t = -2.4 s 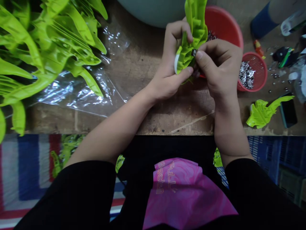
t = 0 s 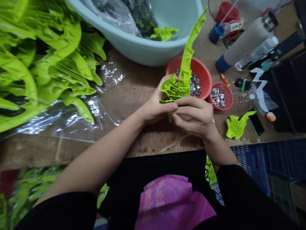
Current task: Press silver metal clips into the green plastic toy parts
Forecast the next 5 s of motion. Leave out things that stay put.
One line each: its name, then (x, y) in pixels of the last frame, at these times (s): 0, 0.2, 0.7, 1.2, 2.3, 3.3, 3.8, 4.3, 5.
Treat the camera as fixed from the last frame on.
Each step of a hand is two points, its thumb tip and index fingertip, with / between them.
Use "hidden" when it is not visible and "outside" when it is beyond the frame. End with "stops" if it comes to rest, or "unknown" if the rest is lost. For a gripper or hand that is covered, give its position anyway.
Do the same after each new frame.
green plastic toy half-shell: (181, 82) (183, 83) (183, 85) (182, 109) (181, 112) (186, 94) (178, 84) (175, 81) (177, 82)
small clear-handled screwdriver: (207, 119) (207, 119) (207, 119) (207, 119) (207, 119) (207, 119) (234, 102) (192, 86) (191, 88)
left hand: (179, 109)/(178, 79) (175, 100)/(178, 80) (178, 96)/(182, 82) (174, 114)/(192, 102) (173, 116)/(193, 102) (177, 103)/(182, 90) (174, 90)/(171, 78) (174, 84)/(169, 76) (177, 85)/(172, 77)
right hand: (173, 114)/(173, 115) (173, 110)/(176, 107) (178, 107)/(173, 101) (190, 94)/(184, 94) (183, 101)/(180, 100) (218, 113)/(218, 111) (225, 102)/(237, 98) (187, 86)/(194, 83) (188, 84)/(195, 89)

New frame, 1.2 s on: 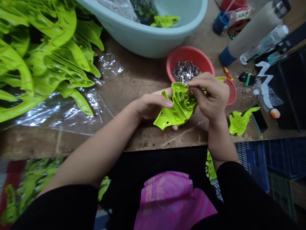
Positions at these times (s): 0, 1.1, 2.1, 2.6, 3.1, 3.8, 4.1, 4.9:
green plastic toy half-shell: (183, 102) (182, 105) (187, 86) (178, 75) (176, 73) (177, 72) (179, 78) (179, 77)
small clear-handled screwdriver: (209, 114) (209, 114) (209, 114) (237, 94) (193, 78) (193, 81) (190, 87) hidden
left hand: (174, 107)/(193, 95) (173, 109)/(194, 95) (177, 95)/(183, 82) (174, 81)/(171, 70) (174, 75)/(170, 68) (177, 75)/(172, 68) (179, 84)/(170, 74) (179, 85)/(168, 75)
right hand: (191, 86)/(185, 86) (183, 94)/(181, 93) (220, 108)/(220, 106) (229, 95)/(241, 91) (188, 77)/(195, 75) (189, 75)/(196, 82) (181, 83)/(196, 88) unknown

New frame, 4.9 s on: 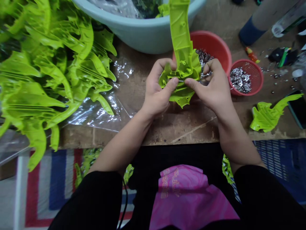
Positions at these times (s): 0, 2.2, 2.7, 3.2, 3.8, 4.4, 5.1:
green plastic toy half-shell: hidden hidden hidden hidden (148, 78) (162, 37) (174, 57)
small clear-handled screwdriver: hidden hidden hidden hidden (191, 131) (215, 74) (212, 76)
left hand: (183, 78)/(172, 68) (181, 126)/(183, 122) (101, 47)/(90, 41) unknown

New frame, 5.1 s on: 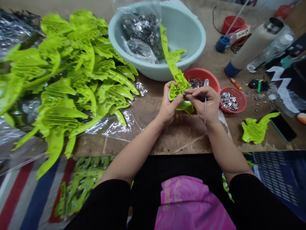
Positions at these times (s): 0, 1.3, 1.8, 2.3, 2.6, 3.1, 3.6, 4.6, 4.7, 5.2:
green plastic toy half-shell: (180, 86) (181, 86) (182, 91) (184, 91) (186, 91) (186, 92) (187, 101) (186, 112) (186, 112) (187, 106)
small clear-handled screwdriver: (206, 99) (201, 101) (205, 99) (209, 97) (205, 99) (205, 99) (209, 100) (202, 98) (202, 99) (210, 87)
left hand: (182, 97)/(175, 86) (188, 105)/(180, 89) (174, 96)/(183, 75) unknown
right hand: (185, 97)/(191, 97) (185, 98)/(192, 104) (231, 98)/(234, 94) (193, 92)/(206, 96) (185, 100)/(201, 100) (187, 105)/(202, 102) (188, 102)/(203, 100) (187, 102)/(193, 110) (188, 103)/(194, 110) (178, 112)/(178, 104)

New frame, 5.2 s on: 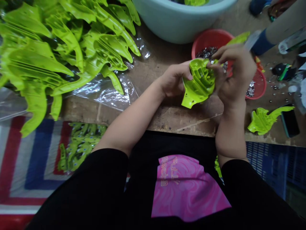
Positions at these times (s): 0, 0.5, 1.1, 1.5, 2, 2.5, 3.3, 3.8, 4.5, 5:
green plastic toy half-shell: (202, 78) (202, 51) (203, 52) (207, 55) (206, 58) (208, 54) (210, 57) hidden hidden hidden
small clear-handled screwdriver: (245, 51) (229, 57) (214, 63) (218, 60) (219, 67) hidden hidden hidden (272, 144) (258, 70)
left hand: (194, 76)/(207, 65) (199, 61)/(195, 39) (198, 62)/(198, 42) (204, 62)/(201, 48) (206, 62)/(199, 53) (207, 61)/(196, 51) (199, 69)/(200, 57) (130, 56)/(143, 51) unknown

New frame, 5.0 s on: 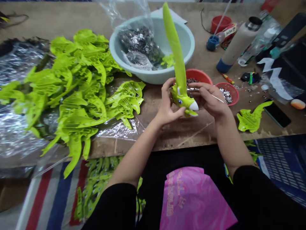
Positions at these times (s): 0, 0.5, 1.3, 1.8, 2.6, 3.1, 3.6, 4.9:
green plastic toy half-shell: (182, 89) (178, 88) (160, 85) (169, 84) (178, 90) (179, 92) (177, 92) (182, 92)
small clear-handled screwdriver: (210, 95) (201, 98) (204, 91) (205, 89) (197, 92) (200, 94) (197, 96) (227, 84)
small silver metal clip: hidden hidden hidden (193, 88) (183, 96) (183, 97) hidden hidden
left hand: (190, 119)/(176, 82) (181, 103)/(173, 78) (150, 89)/(171, 73) (162, 87)/(167, 71) (190, 115)/(177, 93) (191, 112)/(179, 94) (191, 110)/(179, 93) (173, 94)/(181, 84)
right hand: (193, 96)/(183, 89) (182, 104)/(175, 87) (191, 99)/(186, 97) (195, 90)/(193, 88) (182, 93)/(193, 93) (183, 93)/(194, 93) (178, 96)/(191, 98) (217, 90)/(222, 85)

